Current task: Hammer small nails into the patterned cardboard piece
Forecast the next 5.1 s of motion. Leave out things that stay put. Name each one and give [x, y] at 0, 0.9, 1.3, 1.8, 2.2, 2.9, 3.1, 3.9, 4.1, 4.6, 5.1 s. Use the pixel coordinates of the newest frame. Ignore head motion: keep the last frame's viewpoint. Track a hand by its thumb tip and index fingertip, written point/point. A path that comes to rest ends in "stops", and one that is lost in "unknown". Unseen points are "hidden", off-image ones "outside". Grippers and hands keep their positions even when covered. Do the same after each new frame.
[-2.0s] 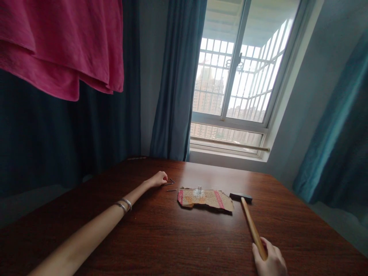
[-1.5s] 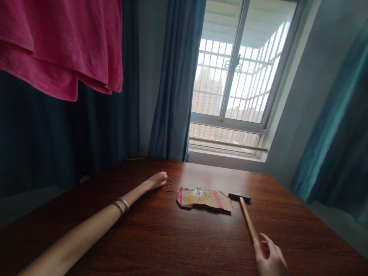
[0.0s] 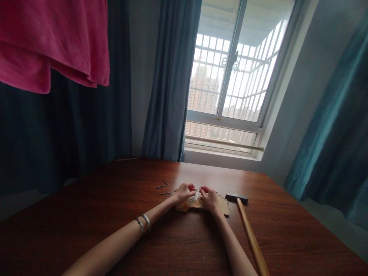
wooden-handled hammer: [248, 228] [248, 228] [248, 228] [248, 228] [248, 228] [249, 227] [245, 220] [215, 209] stops
right hand: [201, 189]/[199, 189] [199, 192]/[197, 193] [200, 193]/[197, 195] [200, 194]/[197, 197] [210, 194]/[207, 191] [252, 239]/[252, 238] [247, 231]/[246, 232] [220, 219]/[217, 211] [218, 221]/[216, 211] stops

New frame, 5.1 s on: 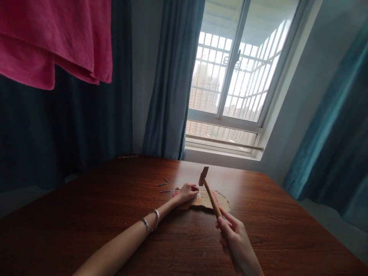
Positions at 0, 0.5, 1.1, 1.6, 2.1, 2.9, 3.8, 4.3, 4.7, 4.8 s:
wooden-handled hammer: [214, 205] [215, 206] [214, 205] [212, 206] [217, 205] [256, 223] [253, 225] stops
left hand: [198, 192]/[198, 192] [198, 193]/[199, 189] [198, 190]/[197, 192] [198, 190]/[197, 192] [197, 191]/[196, 192] [199, 198]/[197, 193] [197, 200]/[199, 185] [168, 177]/[166, 178] stops
right hand: [219, 218]/[217, 208] [220, 217]/[217, 208] [219, 217]/[217, 208] [216, 216]/[215, 208] [222, 216]/[219, 207] [262, 238]/[261, 231] [261, 246]/[258, 239] [255, 239]/[252, 233] [220, 187]/[219, 185] [217, 184]/[216, 183]

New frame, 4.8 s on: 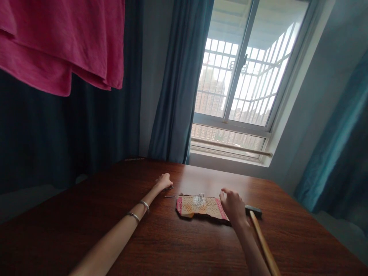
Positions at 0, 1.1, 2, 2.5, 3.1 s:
small metal nail: [171, 185] [200, 180] [212, 194] [207, 197] [206, 200]
left hand: [172, 185]/[169, 182] [200, 179]/[200, 181] [199, 189]/[200, 187] [196, 198]/[201, 188] [197, 198]/[202, 189]
right hand: [224, 192]/[222, 191] [211, 190]/[209, 188] [213, 192]/[212, 191] [209, 196]/[207, 196] [208, 197]/[206, 197]

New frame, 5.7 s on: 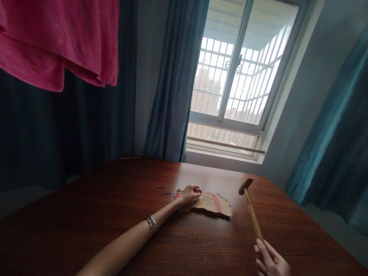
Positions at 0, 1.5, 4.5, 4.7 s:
wooden-handled hammer: [254, 219] [217, 213] hidden [252, 228]
left hand: [201, 194]/[202, 194] [201, 195]/[202, 195] [173, 191]/[168, 191] [172, 193]/[168, 192]
right hand: [253, 239]/[252, 244] [223, 232]/[222, 221] unknown

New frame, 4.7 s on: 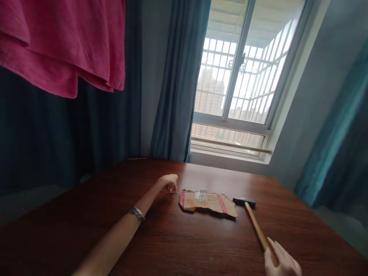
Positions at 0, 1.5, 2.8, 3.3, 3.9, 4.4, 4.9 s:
small metal nail: [173, 192] [185, 175] [212, 190] [208, 194] stops
left hand: [177, 192]/[173, 191] [186, 176]/[186, 176] [197, 185]/[199, 179] [197, 189]/[200, 183] [204, 192]/[206, 184] [209, 193]/[209, 191] [208, 192]/[209, 191]
right hand: [268, 244]/[268, 234] [221, 190]/[218, 188] [212, 190]/[211, 189] [210, 193]/[207, 193] [209, 195]/[207, 196] [210, 195]/[207, 197] [216, 193]/[213, 191]

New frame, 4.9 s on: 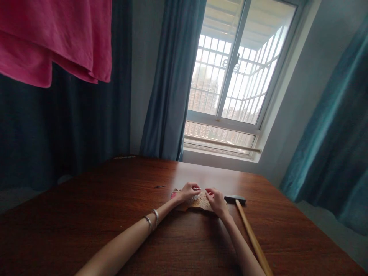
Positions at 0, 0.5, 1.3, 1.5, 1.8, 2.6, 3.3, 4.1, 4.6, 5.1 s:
wooden-handled hammer: [250, 230] [247, 225] [221, 206] [220, 207] [219, 208] [219, 208] [247, 217] [245, 221] [244, 222] [242, 219]
left hand: [201, 192]/[201, 191] [200, 191]/[201, 191] [200, 192]/[200, 191] [200, 192]/[201, 191] [200, 192]/[201, 191] [200, 192]/[201, 192] [200, 192]/[201, 192] [201, 194]/[201, 183] [202, 192]/[201, 176] [166, 180]/[165, 178]
right hand: [208, 193]/[205, 190] [250, 235]/[252, 236] [225, 210]/[224, 221] [224, 209]/[222, 220] [222, 210]/[222, 222] [222, 210]/[222, 222] [247, 225]/[246, 223] [247, 227]/[245, 222] [247, 230]/[247, 226] [232, 198]/[233, 192]

